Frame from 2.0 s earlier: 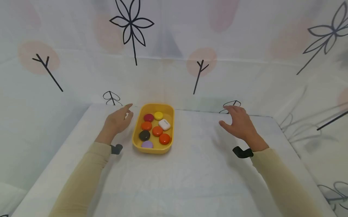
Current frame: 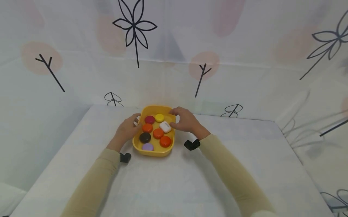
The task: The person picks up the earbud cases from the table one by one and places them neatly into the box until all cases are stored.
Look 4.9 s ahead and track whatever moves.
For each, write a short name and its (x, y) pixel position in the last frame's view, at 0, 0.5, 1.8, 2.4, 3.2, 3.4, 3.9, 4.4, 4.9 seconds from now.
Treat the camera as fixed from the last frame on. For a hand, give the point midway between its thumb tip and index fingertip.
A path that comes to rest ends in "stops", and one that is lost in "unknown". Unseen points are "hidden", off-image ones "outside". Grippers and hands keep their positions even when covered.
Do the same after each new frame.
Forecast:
right hand: (174, 119) (168, 124) (167, 128) (167, 129) (167, 129) (167, 129) (166, 128) (166, 127) (170, 123)

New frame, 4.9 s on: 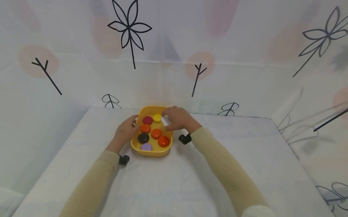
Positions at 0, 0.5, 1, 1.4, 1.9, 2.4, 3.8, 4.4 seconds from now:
white earbud case: (166, 121) (170, 120) (176, 119) (183, 120) (189, 122) (193, 124) (197, 125) (197, 125)
right hand: (168, 123) (173, 121) (179, 121) (185, 122) (192, 124) (196, 125) (197, 122) (185, 120)

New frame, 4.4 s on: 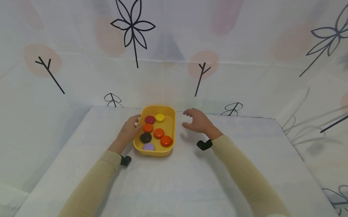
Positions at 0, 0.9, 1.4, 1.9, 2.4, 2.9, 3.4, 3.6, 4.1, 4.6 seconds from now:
round orange earbud case: (159, 133) (159, 133) (159, 133) (159, 133) (158, 133) (158, 133) (157, 131) (157, 131) (159, 128) (165, 126)
right hand: (188, 120) (169, 124) (160, 129) (160, 132) (160, 133) (160, 134) (159, 133) (158, 132) (161, 131) (167, 128)

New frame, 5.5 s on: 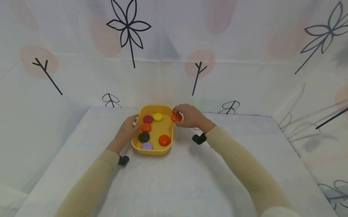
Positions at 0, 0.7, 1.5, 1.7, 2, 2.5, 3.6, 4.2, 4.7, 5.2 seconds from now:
round orange earbud case: (176, 117) (190, 115) (203, 117) (205, 118) (206, 121) (206, 123) stops
right hand: (179, 119) (193, 116) (206, 119) (209, 120) (210, 122) (209, 124) (210, 122) (207, 121) (200, 122) (188, 122)

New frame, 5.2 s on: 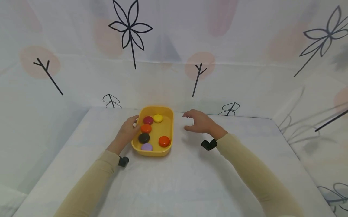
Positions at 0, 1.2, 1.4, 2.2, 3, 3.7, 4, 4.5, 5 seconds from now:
round red-orange earbud case: (164, 142) (164, 142) (164, 142) (163, 141) (162, 141) (160, 138) (160, 137) (163, 131) (173, 126)
right hand: (189, 123) (164, 136) (164, 138) (164, 144) (164, 143) (162, 140) (161, 139) (165, 133) (174, 129)

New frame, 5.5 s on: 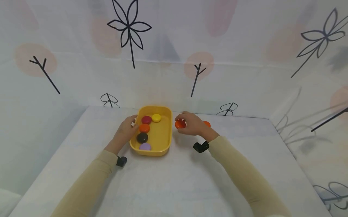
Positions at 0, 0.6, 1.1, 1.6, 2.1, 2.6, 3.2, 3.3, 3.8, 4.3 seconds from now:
round red-orange earbud case: (181, 124) (194, 121) (204, 121) (211, 121) (217, 122) (216, 125) stops
right hand: (182, 126) (196, 122) (206, 122) (213, 121) (219, 123) (218, 125) (218, 126) (218, 126) (216, 125) (214, 124)

